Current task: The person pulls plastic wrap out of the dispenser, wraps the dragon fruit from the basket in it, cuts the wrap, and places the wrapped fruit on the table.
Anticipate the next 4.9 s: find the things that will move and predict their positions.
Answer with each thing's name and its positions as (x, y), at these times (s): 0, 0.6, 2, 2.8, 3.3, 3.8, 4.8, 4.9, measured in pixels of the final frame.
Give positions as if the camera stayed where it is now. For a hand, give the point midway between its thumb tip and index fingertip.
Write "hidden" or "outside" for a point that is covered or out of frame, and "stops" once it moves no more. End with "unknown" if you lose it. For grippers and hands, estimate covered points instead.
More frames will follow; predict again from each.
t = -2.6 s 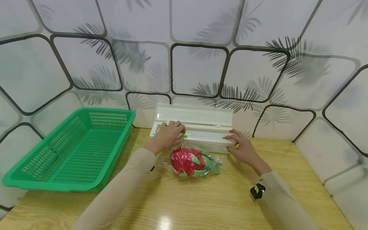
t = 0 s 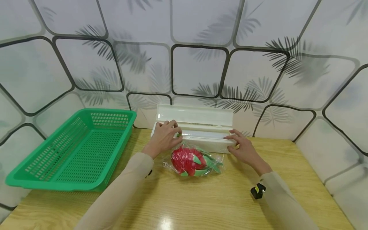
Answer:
left hand: (181, 135) (179, 136) (176, 135) stops

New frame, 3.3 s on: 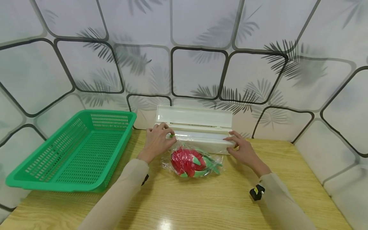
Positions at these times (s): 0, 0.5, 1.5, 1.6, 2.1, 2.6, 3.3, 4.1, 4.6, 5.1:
small green slide cutter: (171, 136) (170, 136) (170, 136) (170, 135) (169, 135) (168, 136) (164, 135) (163, 135) (162, 135) (160, 135)
left hand: (174, 136) (174, 136) (173, 136) (173, 136) (172, 136) (171, 136) (166, 136) (166, 135) (165, 135) (163, 135)

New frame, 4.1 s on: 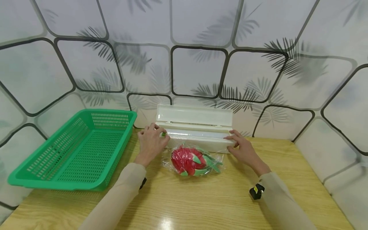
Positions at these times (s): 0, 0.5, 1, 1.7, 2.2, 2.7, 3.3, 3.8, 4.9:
small green slide cutter: (163, 134) (162, 134) (160, 134) (159, 134) (159, 134) (158, 134) (155, 134) hidden (158, 133)
left hand: (166, 134) (165, 134) (163, 134) (162, 134) (162, 134) (162, 134) (158, 133) (168, 133) (177, 141)
right hand: (226, 142) (227, 142) (226, 142) (226, 142) (226, 142) (226, 142) (227, 142) (227, 142) (184, 158)

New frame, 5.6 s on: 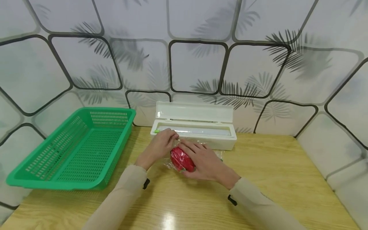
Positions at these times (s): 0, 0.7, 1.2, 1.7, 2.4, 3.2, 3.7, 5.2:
sheet of clear plastic wrap: (186, 156) (185, 157) (186, 158) (186, 158) (187, 157) (191, 157) (197, 160) hidden
left hand: (177, 137) (176, 132) (178, 143) (179, 151) (179, 169) (182, 155) (194, 160) unknown
right hand: (179, 158) (178, 159) (178, 158) (180, 159) (179, 157) (192, 148) (208, 140) unknown

